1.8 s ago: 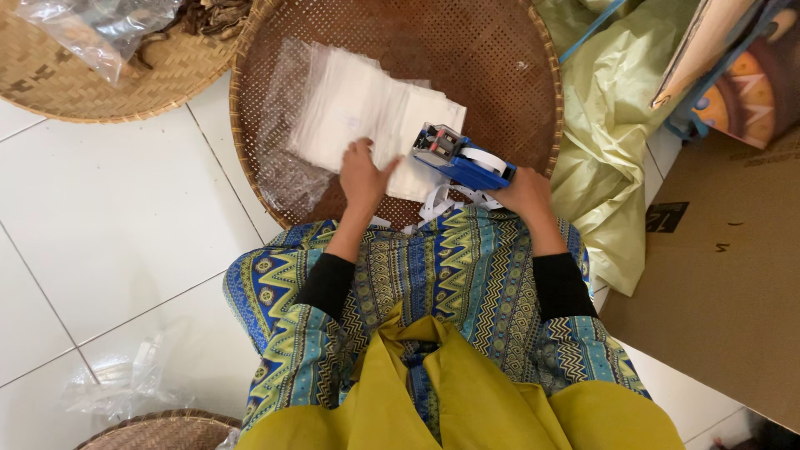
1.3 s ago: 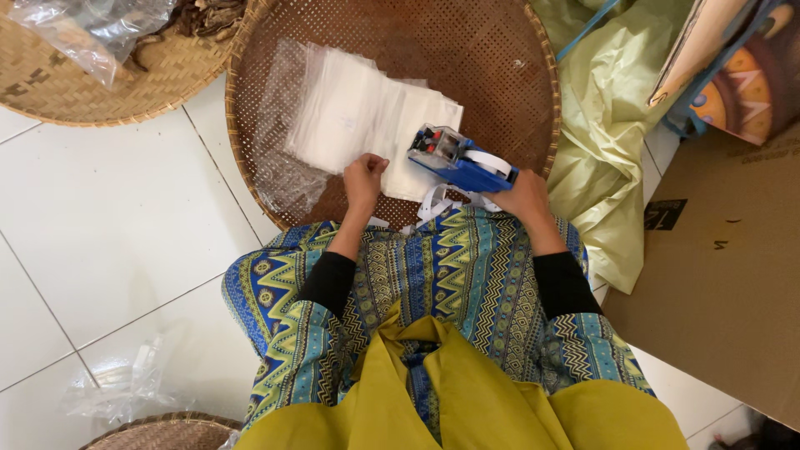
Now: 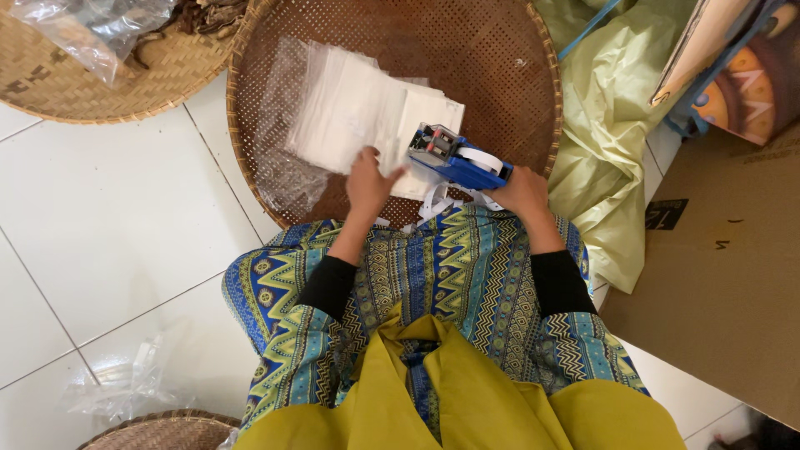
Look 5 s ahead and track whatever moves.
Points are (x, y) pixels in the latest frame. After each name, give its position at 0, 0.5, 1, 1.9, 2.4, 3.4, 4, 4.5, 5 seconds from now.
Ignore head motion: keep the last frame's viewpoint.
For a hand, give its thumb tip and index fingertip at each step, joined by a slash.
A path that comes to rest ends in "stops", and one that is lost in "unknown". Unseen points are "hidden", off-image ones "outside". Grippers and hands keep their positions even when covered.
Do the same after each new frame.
blue price label gun: (460, 159) (460, 157) (461, 160) (462, 159) (468, 160) (459, 155) (445, 139) (444, 131) (434, 132)
clear plastic bag: (422, 145) (422, 145) (420, 145) (342, 111) (341, 114) hidden hidden hidden hidden
clear plastic bag: hidden hidden hidden (422, 144) (421, 145) (337, 109) hidden hidden hidden
clear plastic bag: hidden hidden hidden hidden hidden (417, 139) (417, 139) (408, 128) (395, 124)
left hand: (404, 172)/(375, 155) (401, 174)/(381, 172) (390, 163)/(383, 167) (363, 139)/(347, 131) (392, 165)/(383, 169) (380, 153)/(360, 135) (390, 153)/(374, 161) (378, 136)/(373, 131) (348, 129)/(345, 133)
right hand: (482, 191)/(502, 180) (481, 190)/(499, 177) (484, 189)/(499, 172) (487, 194)/(505, 182) (493, 191)/(507, 174) (483, 189)/(498, 174) (468, 173)/(492, 160) (467, 162)/(483, 139) (462, 162)/(480, 148)

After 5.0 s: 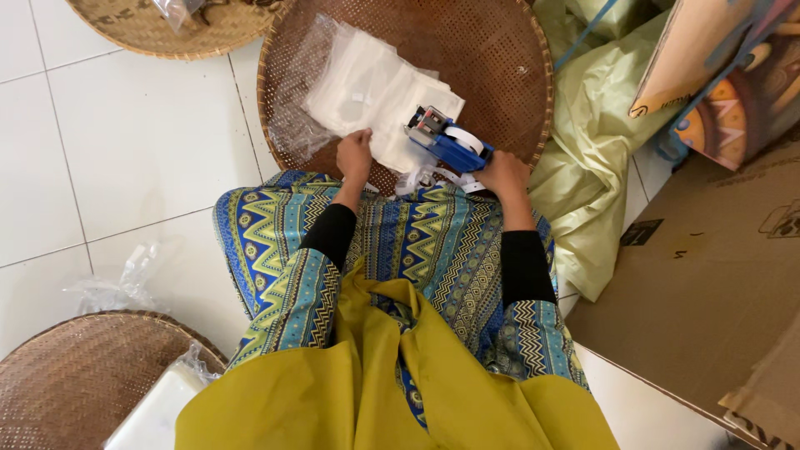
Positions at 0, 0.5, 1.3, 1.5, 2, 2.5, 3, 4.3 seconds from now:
blue price label gun: (449, 140) (448, 132) (452, 140) (444, 147) (479, 164) (556, 194) (552, 219) (518, 180)
clear plastic bag: (412, 124) (350, 84) (351, 86) hidden hidden hidden hidden hidden
clear plastic bag: hidden hidden (418, 129) (420, 134) (441, 142) (431, 127) (397, 97) (386, 98)
left hand: (370, 123)/(368, 127) (316, 81)/(319, 94) (394, 144)/(378, 147) (397, 149)/(381, 152) (415, 157)/(405, 161) (416, 128)/(410, 135) (377, 114)/(358, 108) (406, 134)/(395, 140)
right hand: (470, 172)/(489, 163) (465, 164)/(482, 160) (471, 171)/(492, 164) (467, 180)/(487, 175) (504, 198)/(527, 193) (565, 240)/(595, 232) (559, 259)/(586, 249) (538, 214)/(565, 208)

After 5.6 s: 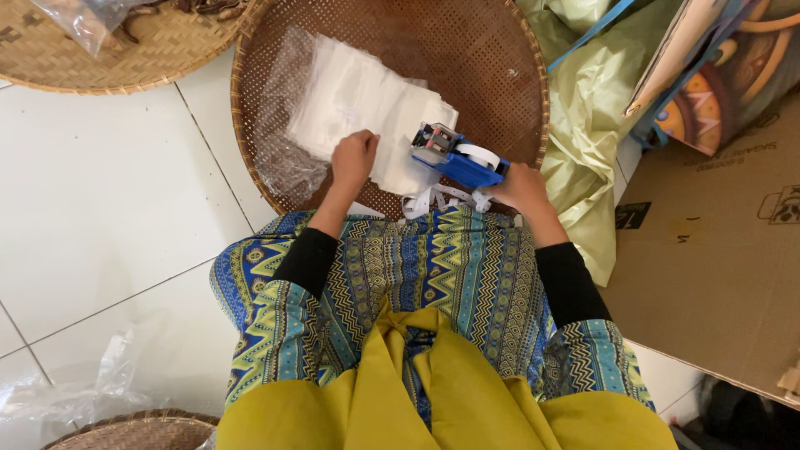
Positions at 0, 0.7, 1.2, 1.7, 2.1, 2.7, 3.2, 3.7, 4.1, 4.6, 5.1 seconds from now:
clear plastic bag: (409, 139) (342, 105) hidden hidden hidden hidden hidden hidden hidden hidden hidden
clear plastic bag: hidden (415, 144) (415, 143) (414, 143) (345, 105) (343, 101) hidden hidden hidden hidden hidden
clear plastic bag: hidden hidden hidden hidden hidden (418, 140) (415, 143) (333, 99) (338, 104) hidden hidden
left hand: (377, 137)/(372, 143) (402, 169)/(376, 152) (392, 160)/(380, 166) (392, 153)/(380, 158) (327, 121)/(309, 111) (396, 162)/(384, 166) (390, 154)/(382, 155) (318, 120)/(296, 102) (391, 163)/(375, 161) (390, 162)/(380, 166) (383, 147)/(379, 153)

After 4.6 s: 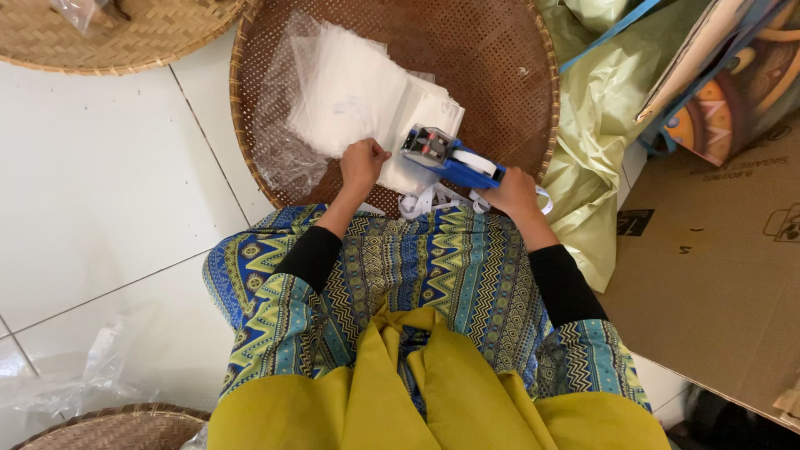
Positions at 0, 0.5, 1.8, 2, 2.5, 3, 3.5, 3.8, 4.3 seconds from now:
blue price label gun: (451, 159) (462, 159) (466, 155) (469, 153) (469, 155) (473, 152) (468, 150) (456, 153) (488, 178)
clear plastic bag: (419, 139) (417, 137) (345, 94) hidden hidden hidden hidden hidden hidden
clear plastic bag: hidden hidden (420, 138) (417, 136) (338, 92) (328, 89) (344, 97) hidden hidden
left hand: (390, 154)/(380, 157) (383, 138)/(379, 144) (389, 149)/(390, 149) (391, 145)/(386, 150) (311, 104)/(308, 112) (312, 103)/(294, 86) (395, 157)/(378, 150) (395, 153)/(382, 155) (394, 149)/(381, 144)
right hand: (476, 189)/(491, 177) (484, 195)/(499, 175) (481, 193)/(498, 176) (481, 187)/(497, 173) (477, 189)/(495, 174) (482, 188)/(498, 176) (488, 186)/(505, 172) (484, 186)/(505, 174) (512, 211)/(531, 202)

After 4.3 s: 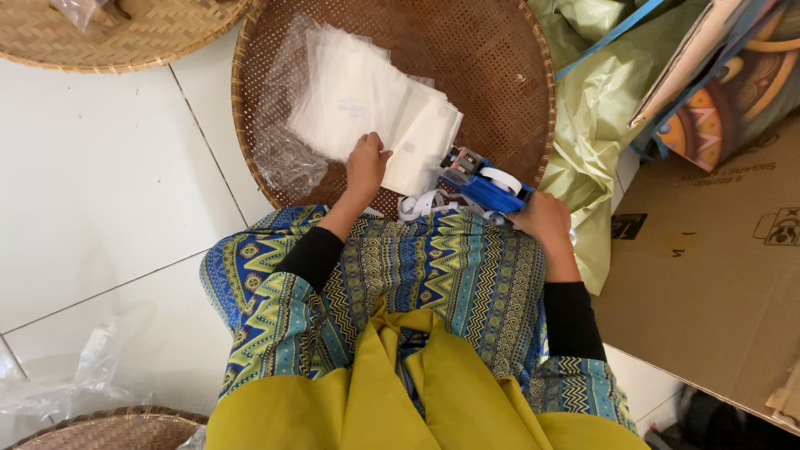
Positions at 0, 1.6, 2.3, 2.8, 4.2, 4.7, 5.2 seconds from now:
blue price label gun: (484, 183) (475, 181) (463, 176) (464, 174) (467, 170) (467, 166) (481, 178)
clear plastic bag: (419, 141) (341, 98) hidden hidden hidden hidden hidden
clear plastic bag: hidden (414, 140) (414, 140) (414, 140) (414, 140) (417, 143) (342, 101)
left hand: (391, 153)/(378, 148) (430, 244)/(437, 239) outside/(434, 445) outside/(439, 436) (385, 154)/(375, 159) (392, 149)/(384, 154) (327, 112)/(314, 103)
right hand: (507, 215)/(526, 207) (499, 214)/(519, 209) (487, 207)/(502, 201) (488, 206)/(504, 200) (487, 201)/(501, 187) (486, 204)/(510, 191) (500, 212)/(527, 207)

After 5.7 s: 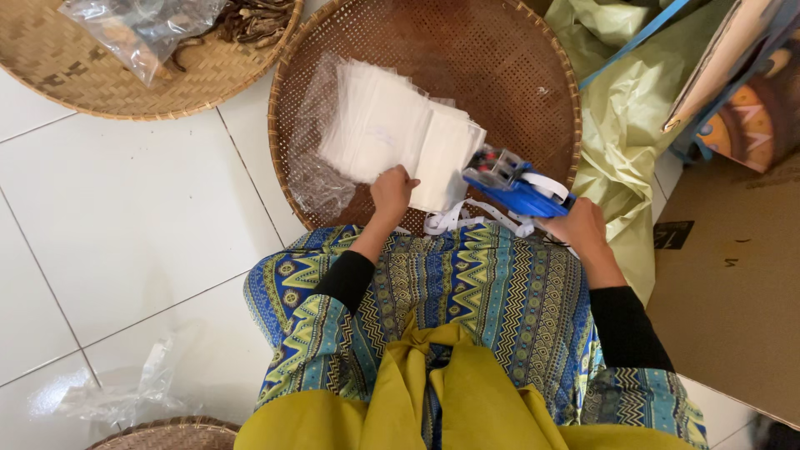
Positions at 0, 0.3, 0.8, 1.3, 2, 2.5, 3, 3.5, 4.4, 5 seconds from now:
blue price label gun: (516, 184) (489, 171) (513, 186) (513, 191) (515, 192) (515, 191) (479, 168) (514, 190) (513, 192) (502, 167)
clear plastic bag: (444, 160) (444, 160) (449, 159) (421, 138) (371, 121) hidden hidden hidden hidden hidden
clear plastic bag: hidden hidden hidden hidden (445, 160) (445, 160) (445, 160) (444, 156) (372, 123) hidden
left hand: (420, 182)/(405, 182) (422, 177)/(406, 173) (423, 176)/(408, 177) (396, 150)/(396, 151) (428, 169)/(402, 157) (417, 170)/(407, 175) (415, 166)/(408, 174) (414, 156)/(411, 156) (421, 181)/(403, 179) (417, 168)/(408, 172)
right hand: (534, 220)/(553, 205) (518, 203)/(538, 190) (544, 220)/(567, 209) (537, 225)/(562, 217) (538, 226)/(563, 217) (540, 222)/(555, 211) (505, 201)/(520, 187) (535, 226)/(565, 213) (532, 228)/(563, 219) (520, 202)/(540, 191)

